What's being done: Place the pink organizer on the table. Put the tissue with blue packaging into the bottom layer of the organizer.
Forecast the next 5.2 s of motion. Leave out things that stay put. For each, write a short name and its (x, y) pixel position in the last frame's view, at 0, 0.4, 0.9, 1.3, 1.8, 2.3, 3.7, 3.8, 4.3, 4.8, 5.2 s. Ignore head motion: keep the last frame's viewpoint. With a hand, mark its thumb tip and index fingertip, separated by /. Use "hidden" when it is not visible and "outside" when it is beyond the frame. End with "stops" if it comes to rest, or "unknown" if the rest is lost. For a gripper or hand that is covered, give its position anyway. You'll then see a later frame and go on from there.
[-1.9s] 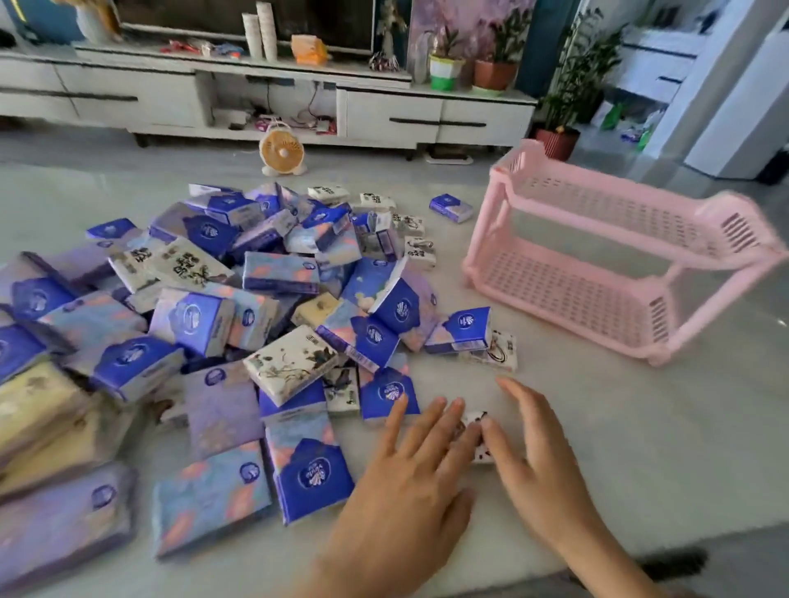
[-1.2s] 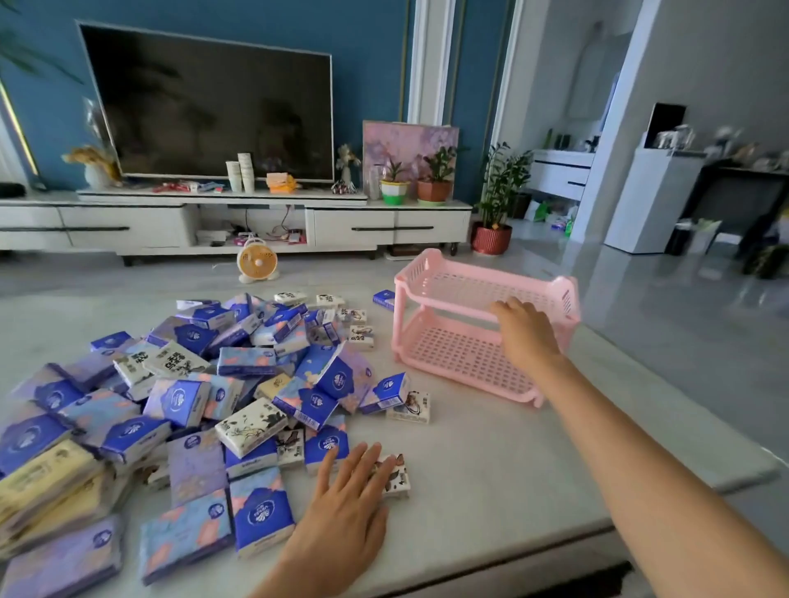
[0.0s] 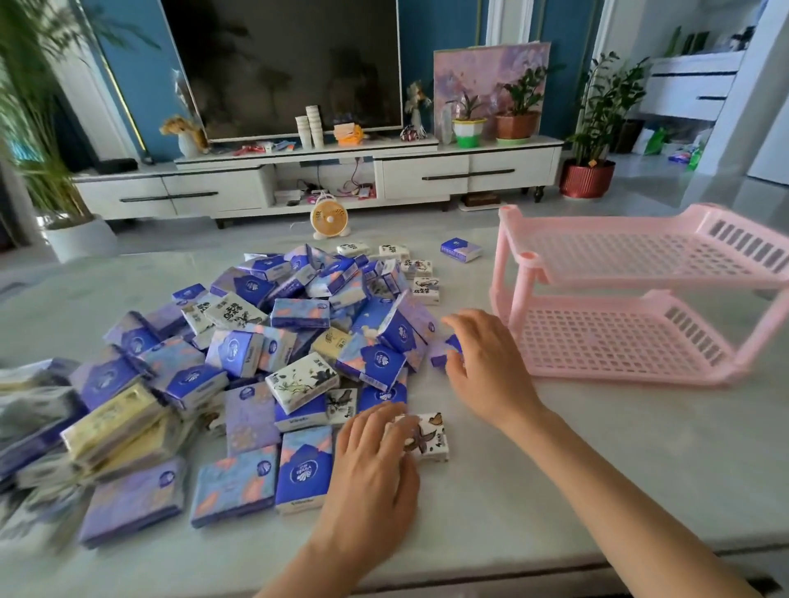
blue tissue pack with pastel pattern: (371, 361) (371, 361) (392, 359) (552, 396) (548, 323) (525, 310) (537, 310) stops
blue and lilac tissue pack: (444, 351) (440, 341) (437, 349) (585, 372) (606, 346) (563, 321) (574, 313) stops
blue tissue pack with pastel pattern: (382, 395) (382, 395) (382, 395) (382, 395) (382, 395) (382, 395) (382, 395) (382, 395) (386, 391) (434, 376) (603, 395)
lilac floral tissue pack with blue face: (397, 328) (397, 328) (397, 328) (397, 328) (397, 328) (397, 328) (397, 328) (397, 328) (417, 343) (475, 338) (626, 331)
left hand: (411, 454)/(421, 425) (405, 368)/(375, 310) (408, 375)/(386, 308) (595, 419)/(558, 372) (589, 339)/(563, 328) (561, 348)/(546, 317) (344, 379)/(366, 368) (349, 370)/(359, 349) (389, 409)/(402, 347) (446, 402)/(449, 335) (611, 436)/(602, 365)
right hand: (456, 349)/(445, 322) (442, 355)/(449, 333) (426, 358)/(440, 322) (572, 391)/(568, 351) (595, 357)/(596, 339) (564, 335)/(563, 319) (394, 371)/(396, 339) (378, 357)/(405, 300) (408, 342)/(403, 312) (474, 352)/(481, 317) (645, 326)/(646, 317)

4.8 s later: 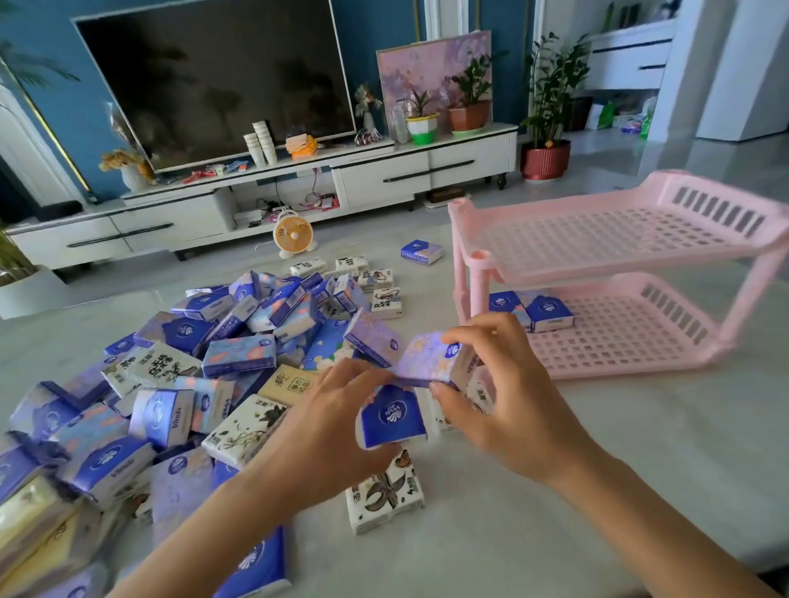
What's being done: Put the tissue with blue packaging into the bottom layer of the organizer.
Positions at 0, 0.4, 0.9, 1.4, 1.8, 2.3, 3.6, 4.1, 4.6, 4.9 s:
blue tissue pack with pastel pattern: (392, 413) (582, 413) (573, 299) (590, 308) (576, 304) stops
lilac floral tissue pack with blue face: (434, 360) (603, 324) (663, 307) (637, 299) (603, 299) (616, 289) (606, 296) (619, 300) stops
left hand: (411, 441)/(405, 360) (604, 459)/(581, 373) (589, 309)/(563, 282) (597, 317)/(575, 286) (559, 301)/(535, 294) (575, 327)/(549, 293) (557, 323)/(535, 291) (578, 357)/(570, 343) (313, 425)/(326, 401) (239, 453)/(211, 403)
right hand: (432, 381)/(435, 336) (623, 319)/(622, 307) (684, 299)/(691, 291) (656, 290)/(660, 283) (614, 292)/(622, 282) (613, 291)/(631, 278) (572, 317)/(579, 291) (581, 337)/(564, 303) (418, 399)/(401, 365) (374, 374)/(386, 311)

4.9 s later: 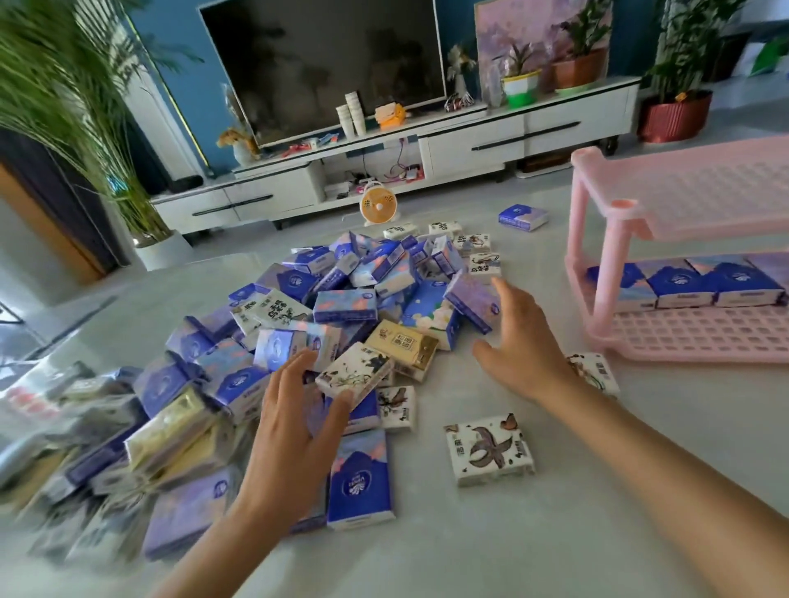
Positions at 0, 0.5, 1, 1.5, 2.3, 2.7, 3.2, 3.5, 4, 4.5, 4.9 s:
blue tissue pack with pastel pattern: (359, 477) (356, 479) (361, 489) (415, 473) (719, 336) (683, 331) (676, 329) hidden hidden hidden (641, 322)
lilac floral tissue pack: (472, 300) (474, 306) (473, 358) (605, 372) (766, 306) (720, 320) (704, 322) (693, 317) stops
left hand: (350, 392)/(323, 345) (390, 507)/(375, 452) (377, 530)/(364, 453) (450, 535)/(417, 421) (725, 360)/(718, 297) (658, 381)/(648, 334) (723, 364)/(663, 296) (725, 364)/(662, 304) (712, 351)/(656, 275) (690, 344)/(641, 271) (684, 446)/(663, 426)
right hand: (474, 337)/(491, 273) (458, 330)/(470, 286) (464, 370)/(476, 306) (632, 327)/(578, 325) (788, 271)/(768, 289) (742, 285)/(739, 297) (712, 328)/(703, 304) (700, 322)/(701, 304) (712, 323)/(702, 322) (703, 319)/(694, 308) (749, 315)/(708, 307)

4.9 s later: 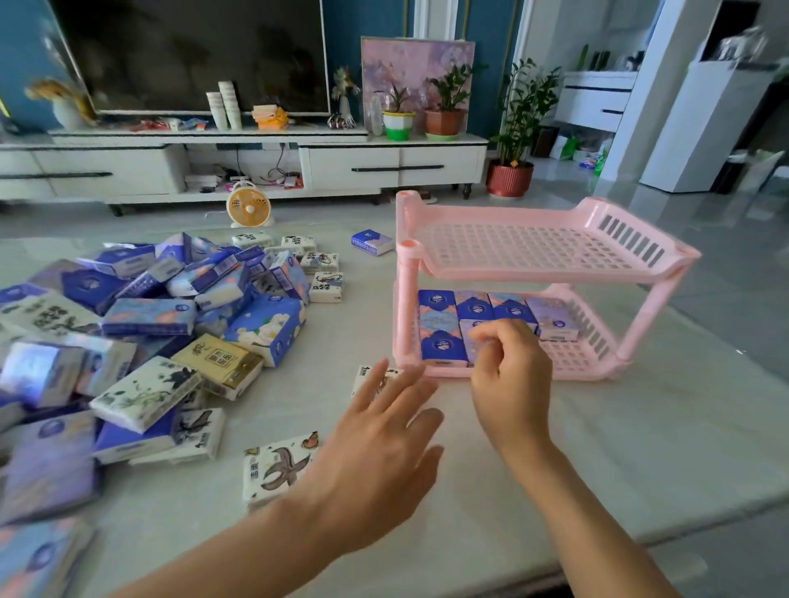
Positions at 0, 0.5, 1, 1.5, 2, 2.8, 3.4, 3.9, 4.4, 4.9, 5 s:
lilac floral tissue pack: (49, 465) (49, 465) (49, 465) (48, 452) (28, 457) (472, 393) (524, 336) (519, 342) (507, 338) stops
blue tissue pack with pastel pattern: (136, 435) (136, 435) (136, 435) (136, 435) (156, 440) (533, 361) (572, 343) (554, 341) (551, 336) (567, 339) (567, 339)
left hand: (436, 450)/(431, 433) (205, 464)/(233, 455) (27, 434)/(46, 400) (74, 449)/(21, 399) (25, 466)/outside (488, 408)/(469, 373) (543, 343)/(515, 347) (530, 364)/(504, 353) (499, 350)/(481, 329) (491, 351)/(457, 349) (493, 348)/(461, 344)
right hand: (492, 341)/(472, 333) (286, 391)/(265, 374) (134, 461)/(130, 432) (53, 465)/(148, 350) (104, 447)/(182, 375) (532, 328)/(519, 339) (567, 326)/(582, 316) (545, 371)/(563, 374) (539, 350)/(549, 348) (509, 336)/(520, 309) (510, 335)/(522, 309)

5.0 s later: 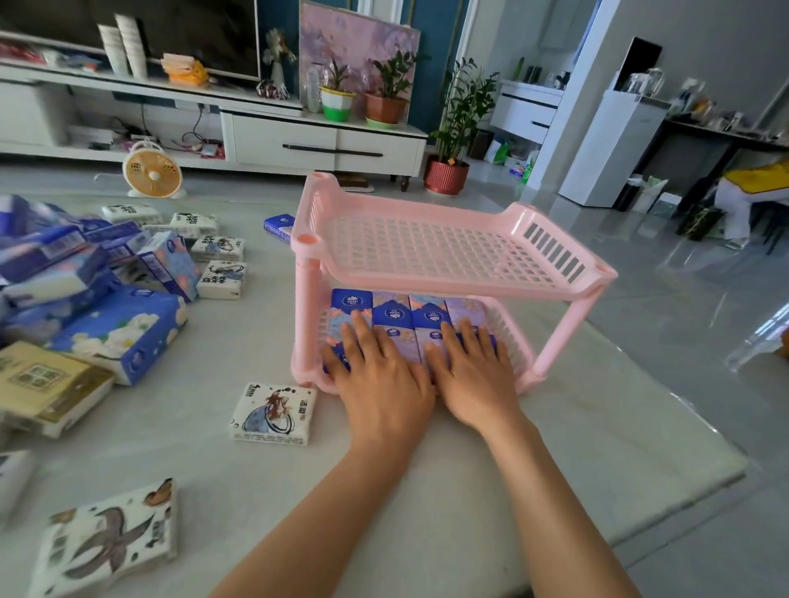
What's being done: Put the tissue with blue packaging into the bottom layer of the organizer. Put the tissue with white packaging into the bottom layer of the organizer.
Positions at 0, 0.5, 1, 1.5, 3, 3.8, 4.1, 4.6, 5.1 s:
pink two-tier organizer: (444, 286) (463, 291) (434, 335) (356, 340) (336, 304) stops
white tissue pack with plant print: outside outside outside outside outside outside (136, 483) (284, 393) hidden
white tissue pack with starfish print: (107, 538) (107, 538) (107, 538) hidden (71, 522) (214, 498) (262, 492) (291, 392) (301, 406)
white tissue pack with red and blue drawing: (274, 413) (274, 413) (123, 413) stops
left hand: (412, 361)/(380, 354) (325, 495)/(317, 448) (198, 506)/(185, 498) (150, 558)/(167, 526) outside outside (112, 508)/(102, 450) (204, 414)/(289, 356) (235, 408)/(296, 334)
right hand: (431, 345)/(447, 316) (266, 337)/(285, 317) (322, 350)/(363, 460) (332, 437)/(410, 479) outside/(10, 449) (192, 464)/(185, 444) (226, 485)/(222, 448) (296, 397)/(299, 356) (316, 447)/(303, 385)

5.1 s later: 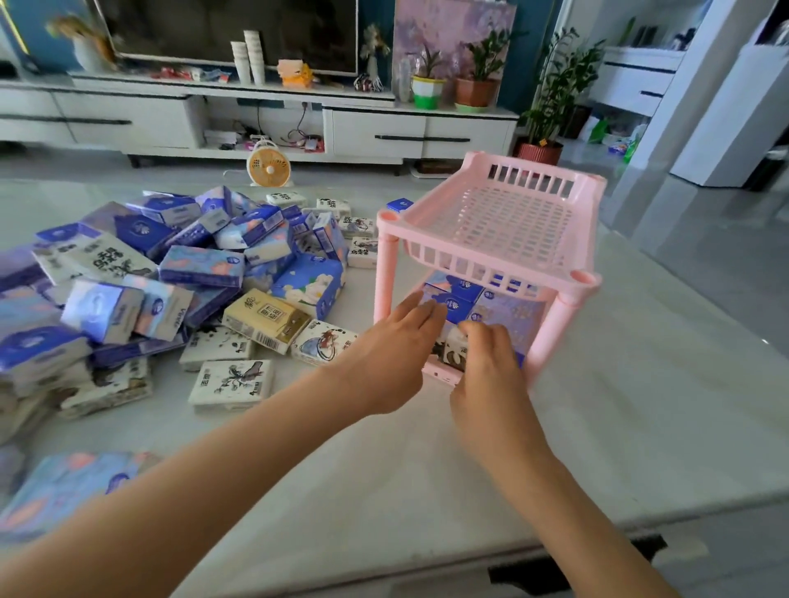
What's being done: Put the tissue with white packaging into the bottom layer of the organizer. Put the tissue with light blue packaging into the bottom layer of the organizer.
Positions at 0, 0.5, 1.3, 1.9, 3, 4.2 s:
pink two-tier organizer: (493, 265) (493, 265) (483, 281) (506, 276) (486, 293) (486, 293)
white tissue pack with starfish print: (452, 349) (446, 352) (435, 358) hidden hidden hidden
light blue tissue pack: (71, 491) (71, 491) (71, 491) (71, 491) (71, 491) (257, 467)
blue and lilac tissue pack: (102, 309) (102, 309) (102, 309) (102, 309) (102, 309) (165, 456)
left hand: (410, 343)/(453, 290) (408, 355)/(445, 309) (480, 406)/(391, 344) (403, 378)/(387, 336) (37, 346)/(42, 308) (178, 474)/(161, 411)
right hand: (466, 381)/(454, 332) (458, 387)/(467, 338) (496, 394)/(480, 371) (383, 385)/(381, 310) (57, 553)/(61, 446) (220, 514)/(225, 402)

